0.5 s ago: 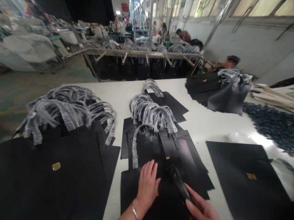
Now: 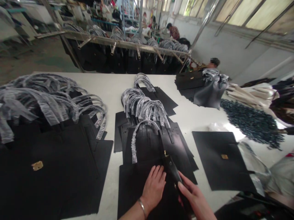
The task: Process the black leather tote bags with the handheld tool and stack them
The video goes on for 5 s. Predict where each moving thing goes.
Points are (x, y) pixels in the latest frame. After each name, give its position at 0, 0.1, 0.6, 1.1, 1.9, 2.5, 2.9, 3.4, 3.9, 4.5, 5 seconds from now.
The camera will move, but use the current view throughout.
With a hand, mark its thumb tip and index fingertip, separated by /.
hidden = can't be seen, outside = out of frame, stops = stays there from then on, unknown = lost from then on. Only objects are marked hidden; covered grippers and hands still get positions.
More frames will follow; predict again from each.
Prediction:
black handheld trimmer with hose: (177, 181) (178, 183) (203, 185) (197, 181) outside outside outside (229, 212) (217, 173) (178, 187) (173, 189)
black leather tote panel with handle: (153, 196) (153, 197) (153, 198) (155, 196) (162, 196) (167, 196) (170, 196) (172, 197) (172, 193) (176, 189) (176, 189)
left hand: (166, 182)/(167, 173) (166, 182)/(167, 174) (163, 184)/(169, 173) (163, 183)/(171, 174) (173, 179)/(180, 169) unknown
right hand: (179, 184)/(178, 174) (179, 186)/(178, 176) (199, 178)/(197, 171) (194, 171)/(189, 166) outside/(228, 216) outside outside (230, 204)/(220, 193) (214, 163)/(208, 159) (181, 186)/(172, 177) (171, 185)/(166, 176)

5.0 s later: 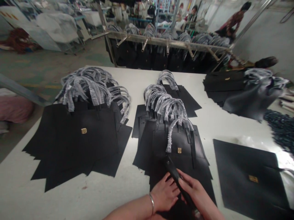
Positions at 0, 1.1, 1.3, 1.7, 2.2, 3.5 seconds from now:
black handheld trimmer with hose: (179, 182) (230, 219) outside outside outside (180, 185)
black leather tote panel with handle: (182, 186) (182, 185) (180, 190) (175, 200) (172, 196) (175, 197)
left hand: (180, 199)/(183, 189) (169, 161)/(167, 162) (201, 171)/(196, 167) (207, 187)/(205, 186) (183, 190)/(190, 183) (170, 188)/(174, 185)

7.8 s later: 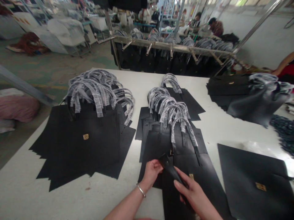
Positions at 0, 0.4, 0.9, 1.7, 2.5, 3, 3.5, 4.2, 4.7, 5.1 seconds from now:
black handheld trimmer with hose: (175, 177) (180, 182) (181, 175) (186, 169) (184, 174) (184, 184) (183, 187) (192, 174) (214, 182) (215, 181)
black leather tote panel with handle: (194, 186) (196, 190) (197, 191) (198, 193) (199, 194) (199, 193) (198, 192) (192, 188) (188, 186) (183, 184)
left hand: (166, 165)/(164, 163) (166, 165)/(166, 163) (167, 165)/(167, 163) (168, 167)/(168, 164) (168, 164)/(166, 163) (166, 164)/(165, 166) (167, 167)/(164, 163) (162, 161)/(160, 155) (187, 180)/(192, 172) (187, 180)/(192, 172)
right hand: (175, 177)/(174, 166) (180, 186)/(177, 173) (181, 176)/(180, 166) (185, 173)/(184, 163) (186, 181)/(184, 168) (187, 190)/(185, 177) (185, 194)/(183, 180) (192, 178)/(191, 167) (212, 176)/(209, 170) (214, 174)/(210, 170)

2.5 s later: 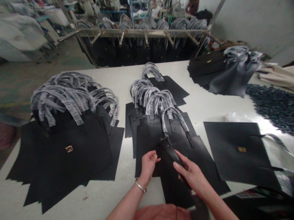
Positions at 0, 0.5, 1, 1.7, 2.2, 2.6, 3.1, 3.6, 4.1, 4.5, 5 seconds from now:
black handheld trimmer with hose: (175, 159) (176, 167) (175, 170) (181, 157) (203, 158) (203, 156) (203, 154) (212, 156) (217, 163) (221, 163) (196, 176)
black leather tote panel with handle: (189, 172) (189, 171) (189, 171) (182, 169) (181, 168) (176, 167) (174, 165) (174, 166) (175, 167) (178, 169) (175, 174)
left hand: (160, 153)/(159, 153) (158, 154)/(158, 155) (159, 156)/(157, 154) (154, 152)/(151, 147) (181, 163)/(184, 154) (180, 162)/(183, 154) (180, 163)/(183, 155) (177, 165)/(182, 157) (177, 165)/(182, 157) (171, 161)/(177, 154) (151, 151)/(148, 148)
right hand: (176, 165)/(174, 153) (179, 172)/(176, 160) (177, 176)/(175, 163) (181, 161)/(180, 150) (200, 153)/(198, 148) (201, 151)/(198, 148) (201, 150)/(198, 146) (209, 151)/(209, 155) (213, 155)/(211, 158) (218, 160)/(217, 155) (200, 184)/(198, 169)

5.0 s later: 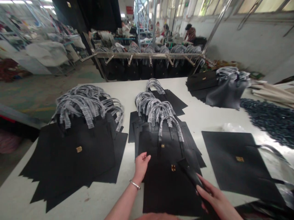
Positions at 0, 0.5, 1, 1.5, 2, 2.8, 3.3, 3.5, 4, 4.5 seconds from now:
black handheld trimmer with hose: (193, 179) (173, 176) (179, 170) (187, 182) (210, 175) (213, 190) (196, 167) (195, 166) (170, 173) (193, 160)
black leather tote panel with handle: (174, 178) (175, 187) (180, 186) (183, 191) (175, 179) (173, 178) (173, 177) (173, 177) (173, 178) (173, 179)
left hand: (151, 155)/(149, 152) (160, 163)/(160, 156) (163, 163)/(162, 156) (169, 165)/(168, 161) (165, 155)/(162, 146) (179, 176)/(183, 166) (181, 178)/(183, 166) (179, 181)/(183, 175) (179, 187)/(183, 182) (179, 182)/(184, 180)
right hand: (196, 184)/(195, 174) (173, 181)/(170, 166) (183, 180)/(181, 163) (188, 188)/(182, 167) (216, 186)/(209, 166) (211, 184)/(209, 178) (194, 162)/(193, 157) (194, 169)/(193, 160) (169, 174)/(166, 165) (192, 159)/(192, 151)

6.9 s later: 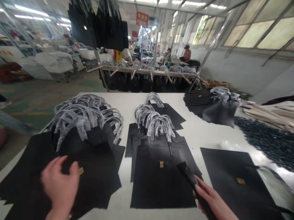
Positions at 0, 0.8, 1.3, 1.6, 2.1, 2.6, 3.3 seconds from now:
black handheld trimmer with hose: (194, 185) (185, 165) (196, 162) (192, 158) (195, 158) (198, 155) (197, 152)
left hand: (78, 163)/(70, 158) (172, 167)/(168, 155) (175, 170)/(167, 155) (176, 170)/(168, 153) (176, 171)/(169, 154) (177, 179)/(171, 161) (174, 180)/(171, 161)
right hand: (194, 183)/(193, 176) (183, 157)/(181, 155) (193, 155)/(191, 154) (192, 152)/(189, 153) (192, 150)/(191, 152) (194, 147)/(194, 151) (195, 144)/(192, 145)

